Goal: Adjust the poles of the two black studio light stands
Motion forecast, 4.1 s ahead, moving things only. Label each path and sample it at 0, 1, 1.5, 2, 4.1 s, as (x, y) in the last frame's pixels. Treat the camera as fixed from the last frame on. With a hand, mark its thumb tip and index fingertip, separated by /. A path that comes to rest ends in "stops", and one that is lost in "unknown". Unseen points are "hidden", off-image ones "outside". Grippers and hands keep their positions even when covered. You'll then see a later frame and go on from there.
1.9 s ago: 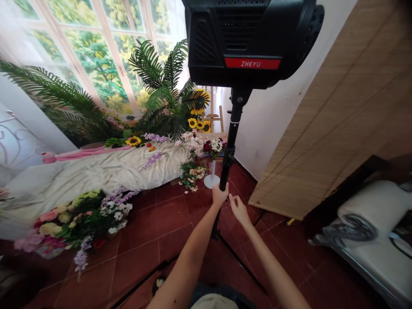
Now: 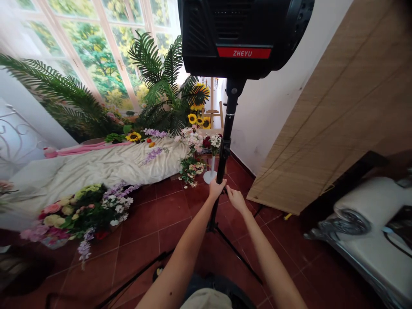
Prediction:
right hand: (227, 188)/(225, 195) (229, 189)/(230, 204) unknown

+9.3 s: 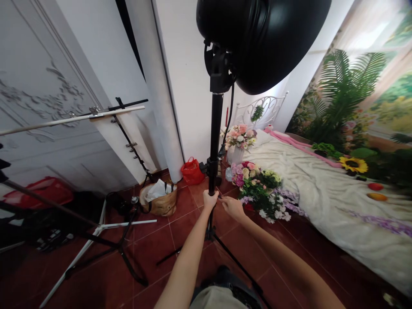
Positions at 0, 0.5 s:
right hand: (224, 201)/(219, 199) (202, 173)/(210, 162)

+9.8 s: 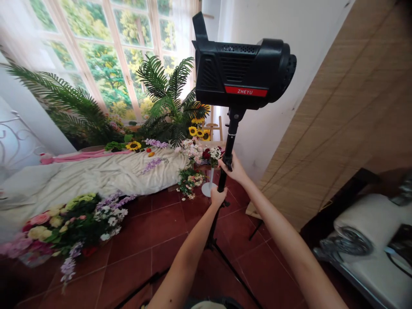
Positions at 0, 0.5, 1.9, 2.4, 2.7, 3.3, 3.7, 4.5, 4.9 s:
black light stand with ZHEYU LED light: (228, 156) (224, 172) (223, 178) stops
right hand: (219, 162)/(224, 156) (217, 179)/(220, 173) (228, 209)/(229, 203) (230, 201)/(230, 200) (229, 201)/(228, 204) (228, 209)/(231, 202) (229, 206)/(230, 204) (225, 205)/(230, 208) (225, 204)/(228, 208)

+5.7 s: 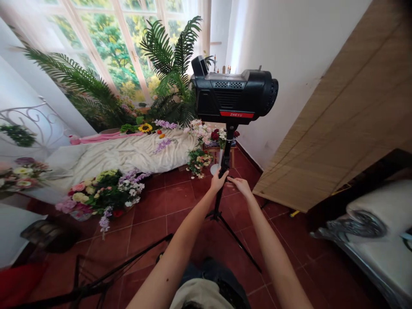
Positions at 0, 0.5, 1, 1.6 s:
black light stand with ZHEYU LED light: (226, 156) (226, 173) (226, 173) hidden
left hand: (227, 173)/(225, 171) (180, 239)/(180, 242) outside outside

